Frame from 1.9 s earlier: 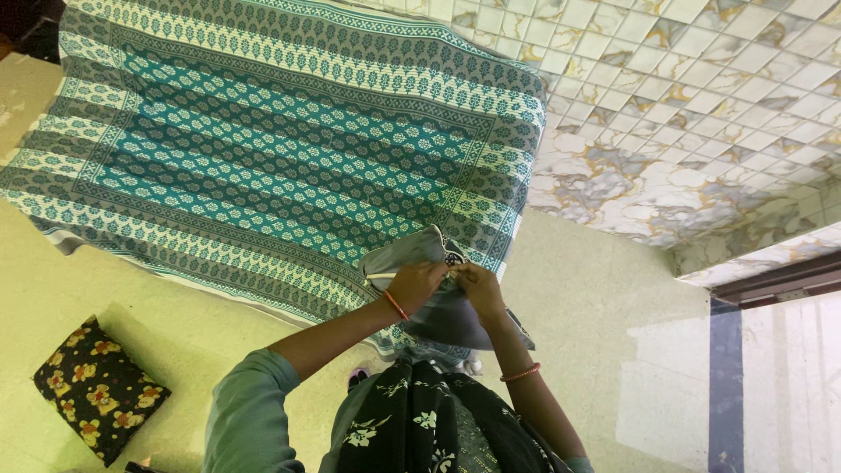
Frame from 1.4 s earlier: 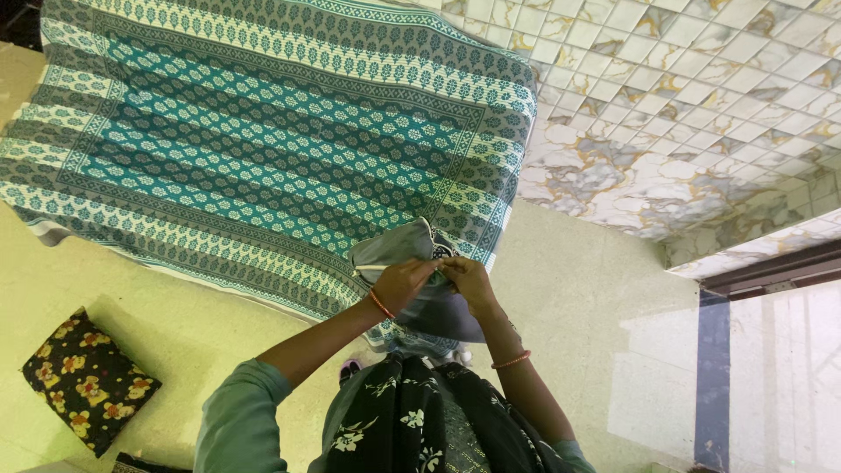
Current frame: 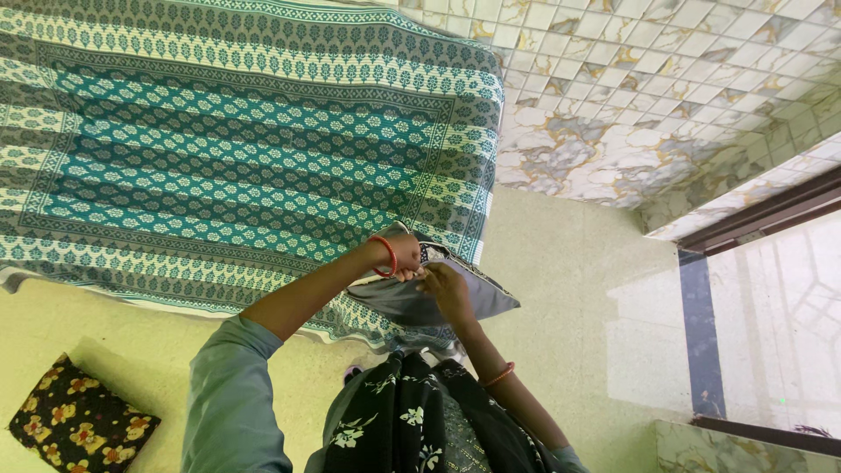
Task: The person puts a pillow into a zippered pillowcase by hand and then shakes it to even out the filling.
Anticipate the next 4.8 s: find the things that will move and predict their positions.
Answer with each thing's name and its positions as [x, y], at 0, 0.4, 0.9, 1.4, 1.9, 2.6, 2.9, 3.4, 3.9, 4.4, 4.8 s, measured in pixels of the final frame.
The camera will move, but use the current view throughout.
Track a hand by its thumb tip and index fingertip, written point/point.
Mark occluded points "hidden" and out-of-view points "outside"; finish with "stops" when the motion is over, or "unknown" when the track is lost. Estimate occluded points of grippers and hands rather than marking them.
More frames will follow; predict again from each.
grey pillow in zippered pillowcase: [428, 282] [426, 282] [426, 279] [426, 276] [427, 270] [421, 272] [425, 270] [427, 272] [426, 271] [432, 269] [425, 266]
left hand: [421, 272]/[409, 276] [419, 270]/[410, 274] [420, 260]/[414, 267] [422, 252]/[422, 261] [422, 245]/[422, 245] [410, 234]/[403, 220] [422, 239]/[423, 234] [430, 255]/[431, 253] [427, 252]/[426, 247] [434, 257]/[426, 247] [435, 237]/[432, 238]
right hand: [429, 274]/[424, 269] [430, 263]/[419, 268] [426, 263]/[421, 261] [429, 258]/[419, 269] [430, 255]/[426, 264] [426, 260]/[425, 268] [444, 256]/[440, 263] [442, 249]/[437, 253] [438, 253]/[433, 253] [437, 250]/[437, 252] [431, 254]/[434, 249]

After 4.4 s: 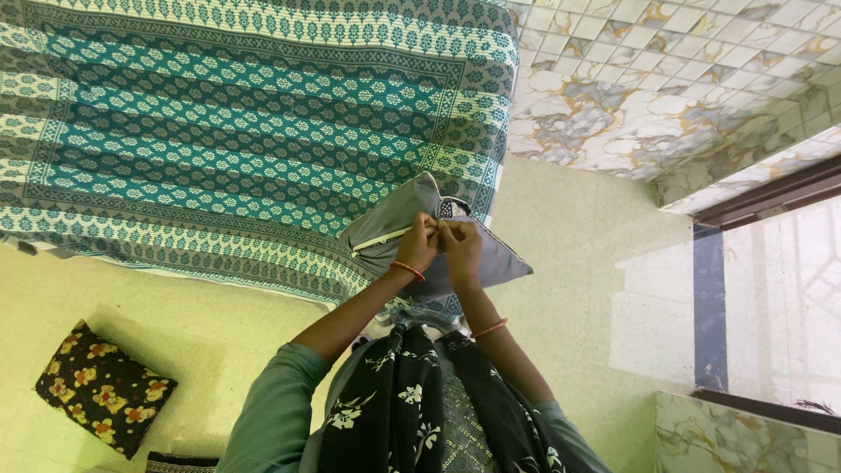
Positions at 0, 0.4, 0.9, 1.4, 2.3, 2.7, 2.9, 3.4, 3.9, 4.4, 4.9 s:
left hand: [438, 232]/[430, 222] [440, 211]/[437, 212] [424, 218]/[423, 211] [421, 220]/[420, 214] [414, 226]/[409, 223] [410, 228]/[404, 225] [409, 230]/[401, 217] [415, 226]/[411, 217] [421, 219]/[413, 213] [429, 217]/[424, 215] [423, 219]/[418, 221]
right hand: [442, 224]/[442, 227] [436, 229]/[438, 223] [410, 240]/[415, 232] [407, 242]/[412, 233] [410, 238]/[415, 229] [409, 236]/[413, 229] [409, 235]/[414, 230] [416, 239]/[419, 231] [418, 233]/[421, 225] [421, 229]/[425, 225] [428, 229]/[427, 225]

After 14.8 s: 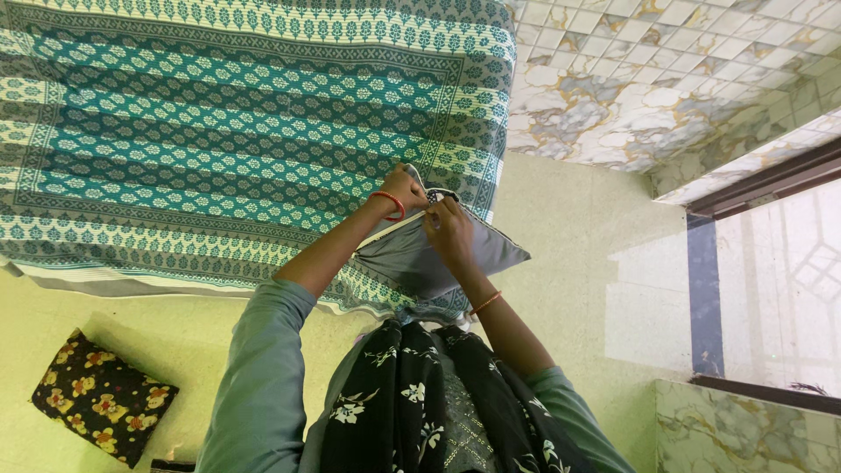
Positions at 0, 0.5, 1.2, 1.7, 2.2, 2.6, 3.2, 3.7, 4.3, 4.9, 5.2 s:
grey pillow in zippered pillowcase: [434, 239] [429, 244] [436, 242] [437, 244] [439, 233] [431, 226] [433, 235] [437, 251] [437, 258] [443, 260] [444, 255]
left hand: [425, 204]/[418, 204] [429, 210]/[423, 205] [428, 212]/[424, 208] [430, 216]/[427, 213] [432, 213]/[426, 210] [415, 188]/[416, 176] [424, 207]/[425, 204] [429, 240]/[430, 236] [440, 229]/[446, 248] [436, 244]/[435, 254] [436, 240]/[437, 248]
right hand: [428, 218]/[433, 215] [424, 223]/[434, 214] [433, 229]/[433, 227] [438, 226]/[434, 227] [432, 233]/[434, 237] [446, 213]/[448, 209] [435, 209]/[439, 198] [450, 239]/[449, 233] [449, 239]/[450, 233] [436, 266]/[435, 259] [442, 267]/[439, 255]

